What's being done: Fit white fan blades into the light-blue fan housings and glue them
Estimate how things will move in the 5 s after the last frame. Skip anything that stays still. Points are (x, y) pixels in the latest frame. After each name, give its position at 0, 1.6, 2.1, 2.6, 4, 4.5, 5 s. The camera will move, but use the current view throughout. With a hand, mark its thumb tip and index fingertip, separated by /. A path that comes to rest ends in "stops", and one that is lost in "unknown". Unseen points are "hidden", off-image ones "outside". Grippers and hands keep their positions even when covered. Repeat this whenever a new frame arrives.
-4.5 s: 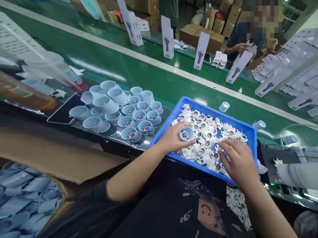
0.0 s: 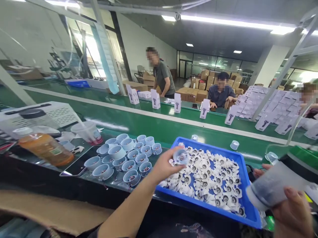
light-blue fan housing: (180, 157) (180, 169) (180, 169) (188, 186) (191, 140) stops
light-blue fan housing: hidden (156, 148) (156, 148) (156, 148) hidden (156, 148) (191, 156)
translucent glue dispenser bottle: hidden (284, 167) (284, 167) (284, 167) (284, 167) (284, 176) (284, 185)
white fan blade: hidden hidden (213, 178) (198, 185) hidden hidden hidden
left hand: (183, 165)/(183, 150) (187, 174)/(185, 162) (187, 176)/(185, 163) (197, 201)/(200, 179) (186, 134)/(184, 127) (156, 154)/(160, 142) (193, 167)/(196, 149)

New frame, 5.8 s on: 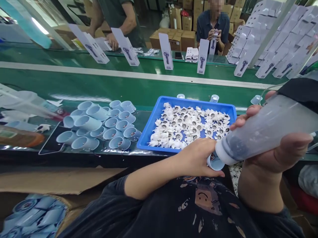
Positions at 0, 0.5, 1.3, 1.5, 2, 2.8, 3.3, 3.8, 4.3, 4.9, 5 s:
light-blue fan housing: (216, 161) (214, 163) (145, 125) (147, 125) (158, 144) (160, 131) (156, 95) (163, 96) stops
light-blue fan housing: hidden hidden hidden hidden hidden (121, 104) (121, 104) (126, 98) (177, 122) (204, 151) (209, 155)
translucent glue dispenser bottle: (268, 129) (270, 127) (263, 128) (261, 128) (257, 128) (257, 128) (257, 128) hidden hidden (269, 111) (259, 113)
white fan blade: hidden hidden (181, 138) (179, 138) (172, 136) (161, 129) hidden hidden hidden hidden hidden
left hand: (225, 178)/(222, 158) (220, 185)/(228, 147) (156, 127)/(150, 117) (158, 127)/(153, 116) (165, 154)/(162, 130) (168, 140)/(161, 119) (156, 95)/(152, 91) (132, 100)/(130, 90) (179, 132)/(182, 114) (208, 166)/(212, 143) (218, 171)/(213, 150)
right hand: (309, 136)/(272, 99) outside/(277, 96) (178, 143)/(177, 141) (175, 142)/(179, 139) (168, 136)/(177, 140) (199, 161)/(194, 162) (216, 162)/(211, 158) (211, 163)/(206, 159) unknown

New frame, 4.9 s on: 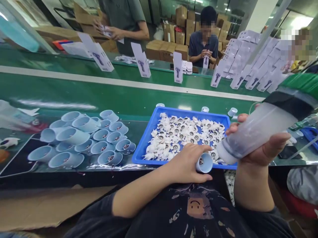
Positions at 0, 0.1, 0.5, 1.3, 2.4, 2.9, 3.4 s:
light-blue fan housing: (204, 163) (209, 167) (211, 169) (158, 139) (158, 142) (172, 160) (171, 156)
translucent glue dispenser bottle: (261, 126) (254, 129) (249, 134) (254, 140) (254, 140) hidden hidden
white fan blade: hidden hidden hidden hidden (189, 131) (186, 150) (178, 154)
left hand: (209, 178)/(212, 154) (219, 182)/(213, 162) (220, 182)/(212, 165) (169, 141)/(164, 132) (168, 145)/(163, 135) (178, 169)/(175, 145) (181, 165)/(179, 145)
right hand: (274, 125)/(240, 120) (275, 126)/(237, 120) (272, 122)/(230, 123) unknown

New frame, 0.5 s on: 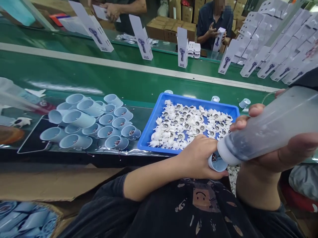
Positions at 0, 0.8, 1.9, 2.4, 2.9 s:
light-blue fan housing: (218, 161) (163, 127) (163, 130) (178, 149) (177, 146)
translucent glue dispenser bottle: (271, 129) (270, 135) (270, 135) hidden hidden
white fan blade: hidden hidden (195, 120) (192, 141) (184, 143)
left hand: (227, 175)/(220, 157) (174, 130)/(169, 119) (173, 134)/(168, 123) (183, 158)/(182, 134) (187, 155)/(186, 134)

